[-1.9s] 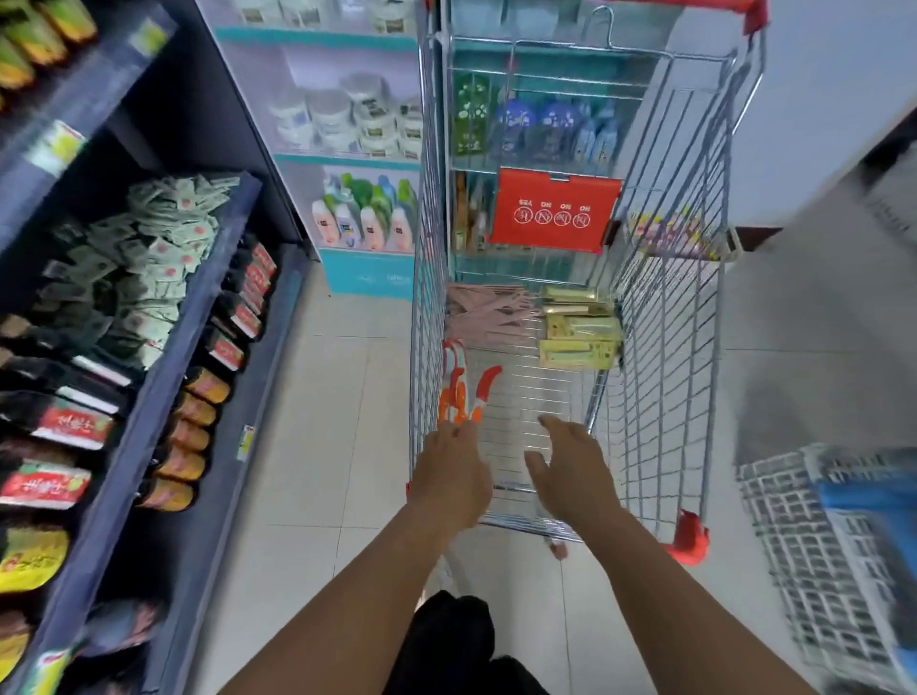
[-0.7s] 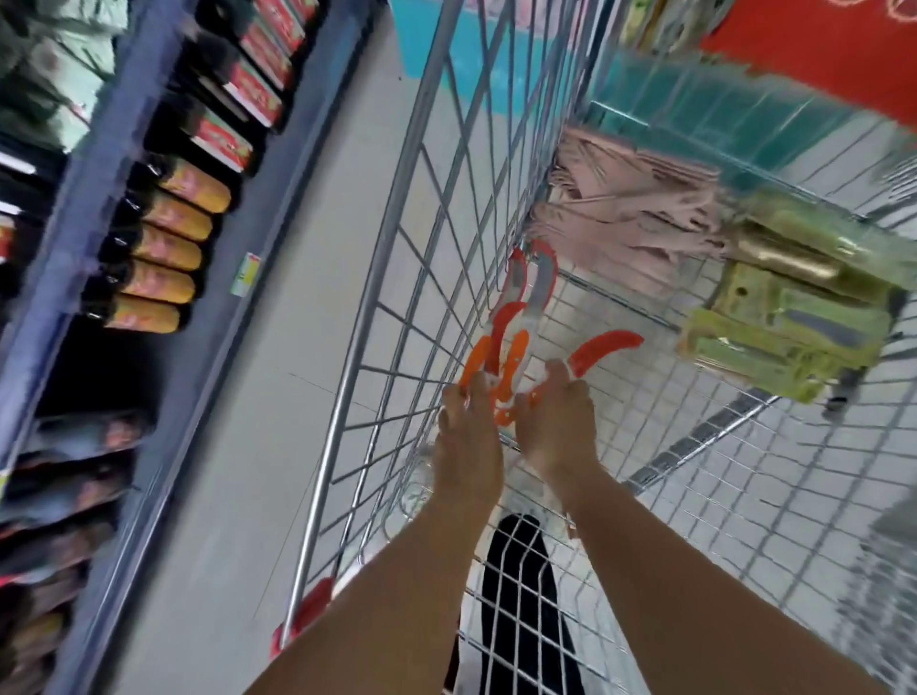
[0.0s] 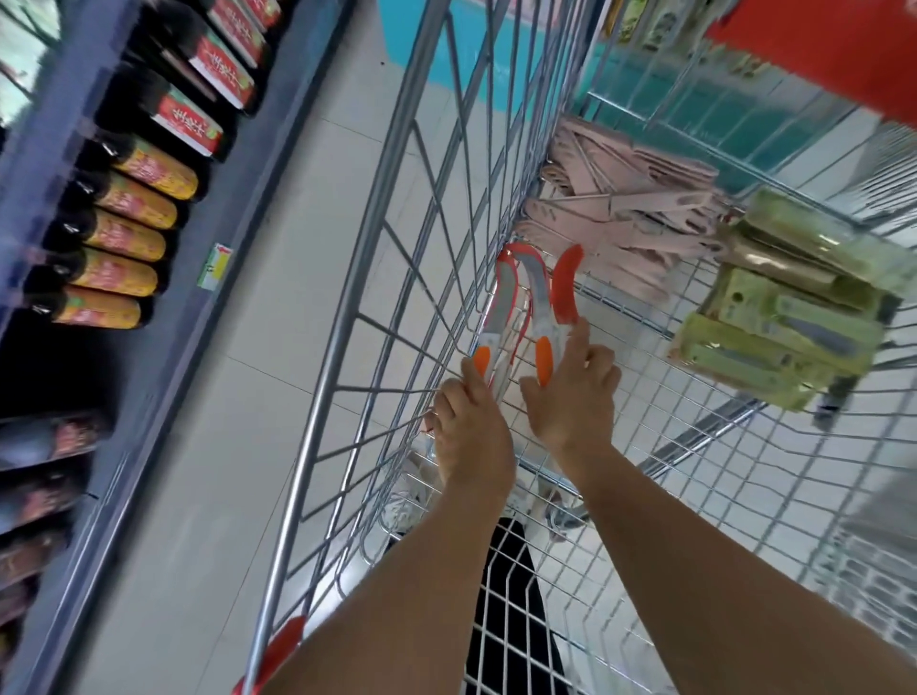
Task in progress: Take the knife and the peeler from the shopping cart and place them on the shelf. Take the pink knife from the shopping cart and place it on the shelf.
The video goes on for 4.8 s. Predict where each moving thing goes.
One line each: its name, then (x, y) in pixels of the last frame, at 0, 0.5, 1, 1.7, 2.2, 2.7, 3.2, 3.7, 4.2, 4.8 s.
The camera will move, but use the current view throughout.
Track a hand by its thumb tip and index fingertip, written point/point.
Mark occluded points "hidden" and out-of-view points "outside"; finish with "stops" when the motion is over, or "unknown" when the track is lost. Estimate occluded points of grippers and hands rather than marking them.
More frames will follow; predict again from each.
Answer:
bunch of orange-and-white curved knives: (490, 338) (504, 338) (399, 132) hidden hidden hidden hidden hidden hidden hidden
bunch of orange-and-white curved knives: (550, 330) (588, 351) (726, 168) hidden hidden hidden hidden hidden hidden hidden
left hand: (487, 425)/(455, 356) (497, 438)/(468, 373) (439, 483)/(415, 287) unknown
right hand: (531, 375)/(587, 316) (569, 404)/(626, 339) (632, 402)/outside unknown

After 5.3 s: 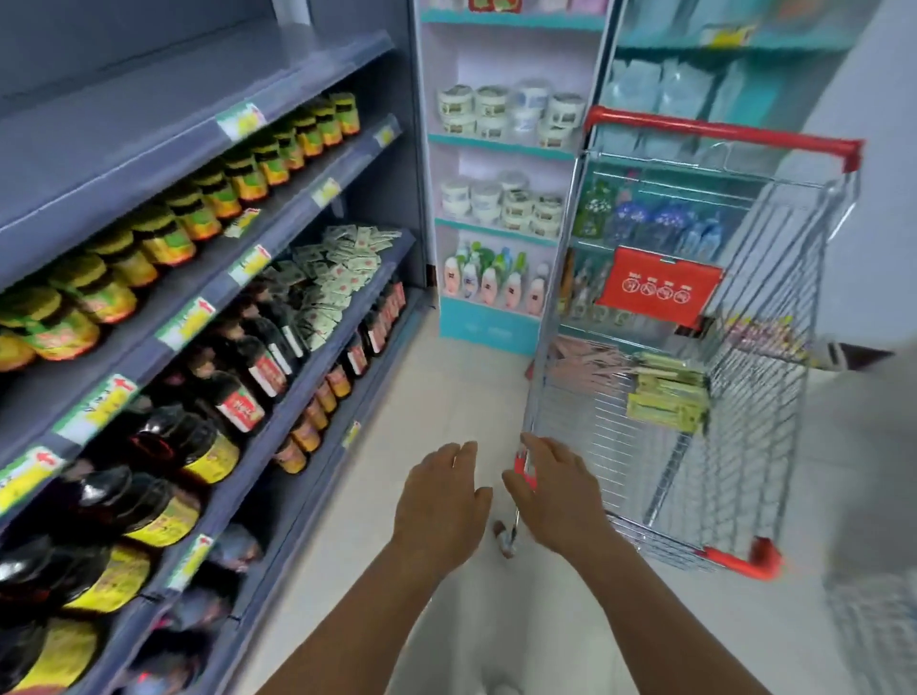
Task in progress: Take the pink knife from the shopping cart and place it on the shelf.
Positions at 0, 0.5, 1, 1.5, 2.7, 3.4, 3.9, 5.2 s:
bunch of pink sheathed knives: hidden hidden hidden hidden (551, 405) (563, 386) (584, 308) outside
bunch of pink sheathed knives: hidden hidden hidden hidden (580, 400) (595, 395) (615, 314) outside
left hand: (489, 474)/(472, 427) (607, 431)/(601, 399) (612, 363)/(601, 339) (597, 376)/(586, 351) (572, 410)/(557, 391) (578, 397)/(560, 372) (582, 338)/(580, 300) outside
right hand: (507, 464)/(522, 427) (622, 431)/(638, 413) (631, 359)/(646, 345) (623, 373)/(618, 346) (603, 397)/(601, 385) (615, 394)/(606, 387) (627, 332)/(622, 305) outside

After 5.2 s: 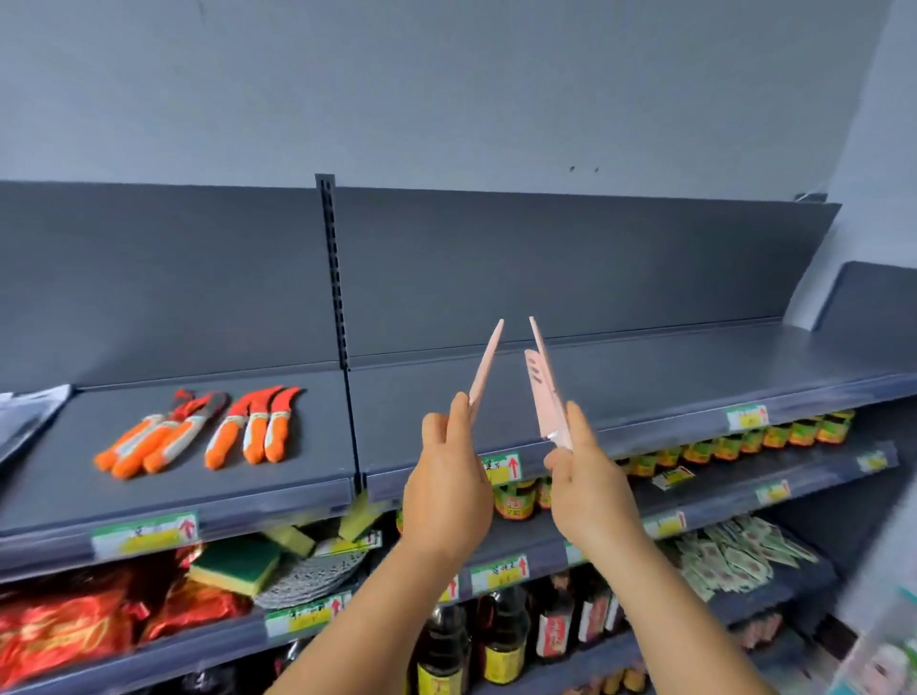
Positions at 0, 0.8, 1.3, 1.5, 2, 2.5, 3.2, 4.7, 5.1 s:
bunch of pink sheathed knives: (481, 381) (391, 393) (394, 390) (391, 398) stops
bunch of pink sheathed knives: (547, 397) (430, 389) (426, 387) (437, 397) stops
left hand: (460, 445)/(457, 385) (393, 419)/(382, 392) (415, 397)/(396, 378) (428, 390)/(419, 364) (540, 560)/(538, 515) outside unknown
right hand: (561, 445)/(570, 390) (446, 409)/(442, 384) (432, 395)/(437, 373) (447, 383)/(453, 363) (561, 545)/(583, 510) outside unknown

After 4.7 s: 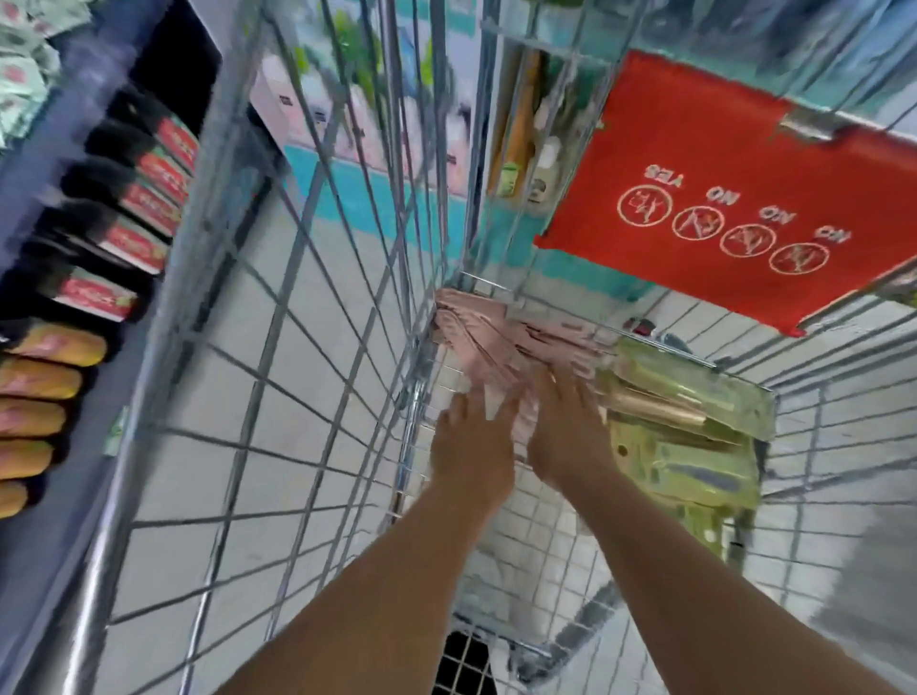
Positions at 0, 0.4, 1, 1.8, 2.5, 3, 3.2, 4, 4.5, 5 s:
bunch of pink sheathed knives: hidden (450, 377) (436, 378) (438, 442) hidden hidden hidden hidden hidden hidden
bunch of pink sheathed knives: hidden (499, 376) (491, 371) (500, 438) hidden hidden hidden hidden hidden hidden
left hand: (500, 436)/(514, 371) (492, 428)/(477, 398) (446, 435)/(424, 394) (433, 526)/(426, 440) unknown
right hand: (546, 428)/(541, 355) (515, 444)/(509, 388) (515, 414)/(530, 382) (533, 485)/(523, 472) unknown

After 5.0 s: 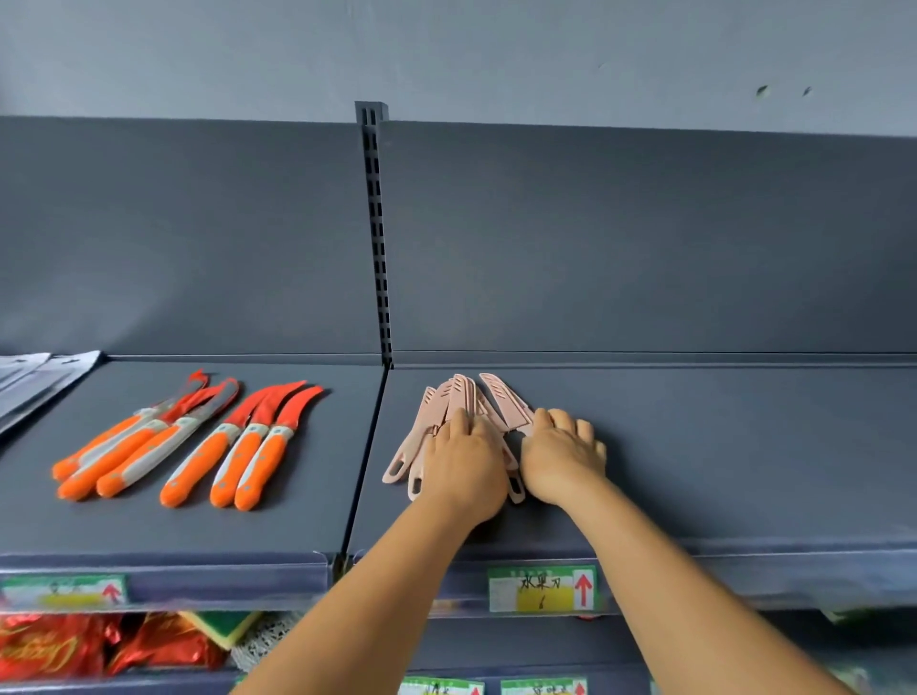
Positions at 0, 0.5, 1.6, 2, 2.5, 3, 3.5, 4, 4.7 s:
bunch of pink sheathed knives: (513, 408) (527, 425) stops
left hand: (497, 445)/(485, 427) (518, 492)/(519, 442) unknown
right hand: (536, 439)/(540, 409) (563, 482)/(583, 440) unknown

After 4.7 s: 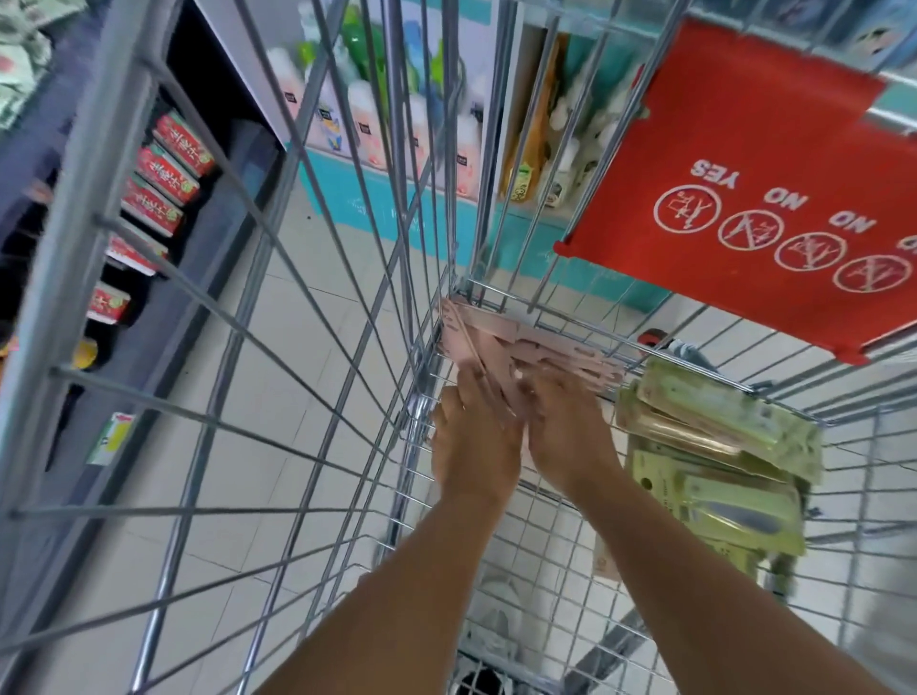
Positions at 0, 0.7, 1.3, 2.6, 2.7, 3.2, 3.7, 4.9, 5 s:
bunch of pink sheathed knives: (476, 365) (471, 361) (451, 398) hidden hidden hidden hidden hidden hidden
bunch of pink sheathed knives: hidden (522, 362) (496, 377) hidden hidden hidden hidden hidden hidden
left hand: (512, 401)/(462, 351) (512, 398)/(465, 382) (443, 453)/(451, 449) unknown
right hand: (525, 401)/(513, 386) (541, 386)/(544, 350) (529, 438)/(527, 400) unknown

